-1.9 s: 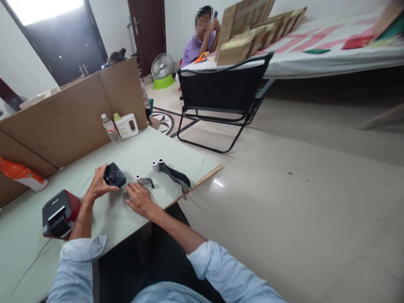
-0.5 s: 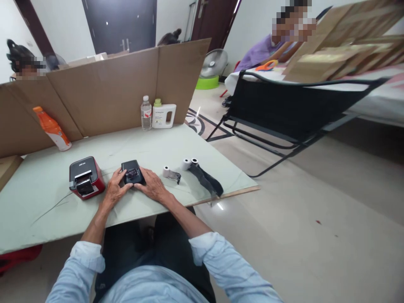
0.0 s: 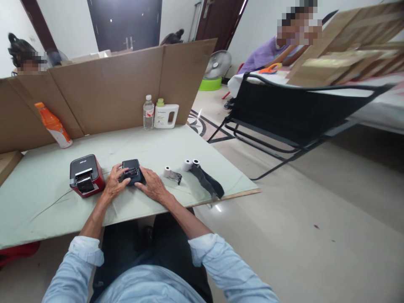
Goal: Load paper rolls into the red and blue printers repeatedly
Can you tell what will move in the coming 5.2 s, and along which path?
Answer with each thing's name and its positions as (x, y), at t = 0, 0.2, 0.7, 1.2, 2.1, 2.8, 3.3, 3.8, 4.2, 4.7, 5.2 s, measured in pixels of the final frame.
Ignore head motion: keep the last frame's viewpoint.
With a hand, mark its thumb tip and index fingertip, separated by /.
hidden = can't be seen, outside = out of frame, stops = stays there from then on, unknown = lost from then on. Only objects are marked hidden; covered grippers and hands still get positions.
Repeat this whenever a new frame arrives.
left hand: (129, 179)/(129, 169) (128, 173)/(130, 170) (128, 181)/(125, 169) (121, 172)/(123, 169) (122, 171)/(123, 161) (121, 172)/(122, 160) (122, 168)/(121, 159) (123, 172)/(123, 160) (123, 163)/(121, 160) (126, 166)/(125, 158) (130, 180)/(129, 167)

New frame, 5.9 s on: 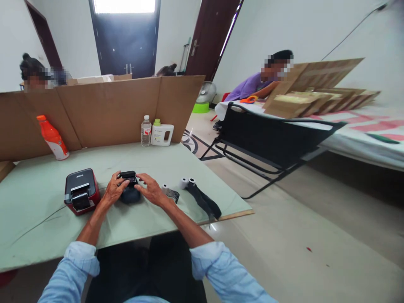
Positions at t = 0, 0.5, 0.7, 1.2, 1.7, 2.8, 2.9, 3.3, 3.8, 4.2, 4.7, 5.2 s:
thin dark paper roll: (128, 180) (130, 179) (129, 176) (156, 175) (175, 180) (172, 188) stops
small white paper roll: (165, 189) (165, 189) (165, 189) (173, 190) (179, 191) (152, 205) (150, 206) (145, 200) (137, 189) (131, 181) stops
left hand: (128, 182)/(128, 184) (124, 179)/(127, 179) (124, 175)/(127, 177) (148, 175)/(151, 175) (170, 179)/(178, 179) (151, 206)/(154, 203) (142, 199)/(144, 193) (126, 182)/(126, 175) (123, 173)/(124, 172) (127, 184)/(130, 179) stops
right hand: (135, 186)/(133, 176) (134, 184)/(132, 175) (132, 180)/(130, 176) (161, 177)/(158, 175) (183, 192)/(178, 194) (156, 208)/(154, 206) (155, 206)/(152, 207) (150, 198)/(150, 203) (140, 187)/(140, 191) (135, 181)/(132, 182) (132, 175)/(128, 175) (132, 175)/(128, 175)

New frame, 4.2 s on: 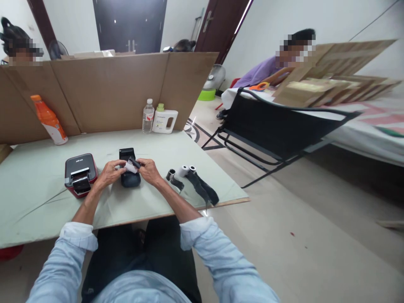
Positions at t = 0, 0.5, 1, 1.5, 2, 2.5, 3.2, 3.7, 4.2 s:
left hand: (126, 170)/(129, 165) (124, 169)/(127, 164) (123, 169)/(128, 165) (124, 169)/(127, 167) (124, 169)/(126, 171) (117, 162)/(122, 151) (119, 178)/(126, 168) (127, 188)/(125, 169) (128, 188)/(126, 167)
right hand: (135, 166)/(131, 167) (131, 161)/(128, 161) (132, 161)/(127, 161) (131, 162)/(126, 162) (128, 166)/(125, 167) (128, 177)/(126, 177) (129, 182)/(125, 177) (133, 187)/(133, 166) (132, 185)/(135, 164)

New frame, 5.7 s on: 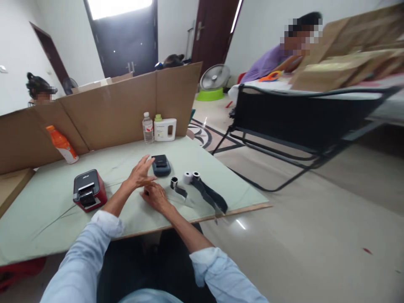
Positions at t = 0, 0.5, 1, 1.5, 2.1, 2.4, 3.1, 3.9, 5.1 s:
red and black printer: (89, 190) (89, 190) (98, 191) (127, 185) (127, 184) (126, 183) (126, 184) (123, 181) (120, 168)
dark paper roll with long tail: hidden hidden hidden hidden hidden hidden hidden (123, 188) (113, 169)
left hand: (153, 179)/(153, 159) (85, 204)/(67, 189) (102, 205)/(90, 189) (125, 202)/(114, 181) (121, 197)/(118, 183) (121, 197)/(114, 177) (117, 196)/(117, 189) (117, 194)/(116, 187) (122, 178)/(121, 173)
right hand: (142, 193)/(144, 195) (134, 197)/(134, 194) (104, 205)/(105, 184) (132, 197)/(136, 179) (131, 193)/(137, 176) (128, 197)/(137, 176) (128, 198)/(137, 177) (127, 196)/(134, 177) (114, 164)/(111, 167)

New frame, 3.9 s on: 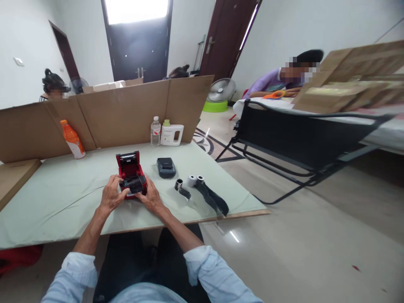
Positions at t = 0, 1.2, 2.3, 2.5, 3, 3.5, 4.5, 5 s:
red and black printer: (131, 177) (130, 166) stops
large white paper roll with dark tail: (192, 181) (192, 181) hidden hidden (203, 165) (177, 172) (143, 177) (157, 179)
dark paper roll with long tail: (131, 183) (126, 163) (211, 173) (207, 173) (209, 173) (208, 174) (202, 179) (202, 179)
left hand: (125, 188)/(125, 182) (133, 173)/(131, 169) (200, 174)/(208, 173) (193, 173)/(205, 171) (193, 168)/(204, 165) (168, 166)/(178, 167) (148, 184)/(154, 164) (149, 183)/(167, 170)
right hand: (134, 192)/(142, 174) (127, 159)/(124, 161) (226, 193)/(221, 199) (219, 192)/(213, 195) (219, 191)/(216, 191) (187, 186)/(193, 169) (146, 178)/(145, 177) (158, 176)/(152, 171)

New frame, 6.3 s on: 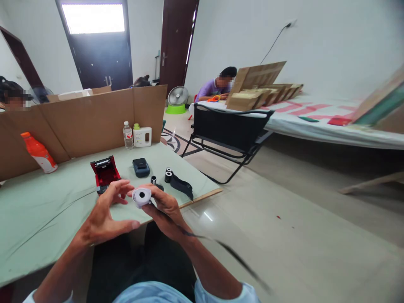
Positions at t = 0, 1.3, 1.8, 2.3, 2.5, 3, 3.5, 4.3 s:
large white paper roll with dark tail: (142, 197) (144, 210) (144, 213) (137, 196) (136, 192) (134, 192) (137, 193) (142, 197)
left hand: (136, 219)/(133, 185) (142, 217)/(148, 195) (144, 222)/(141, 186) (136, 203)/(140, 174) (129, 198)/(146, 180) (132, 197)/(143, 175) (134, 197)/(146, 177) (144, 210)/(137, 176)
right hand: (139, 206)/(133, 197) (148, 206)/(131, 215) (152, 205)/(128, 213) (141, 189)/(126, 191) (134, 191)/(130, 186) (136, 187)/(130, 184) (140, 187)/(129, 186) (152, 184)/(126, 190)

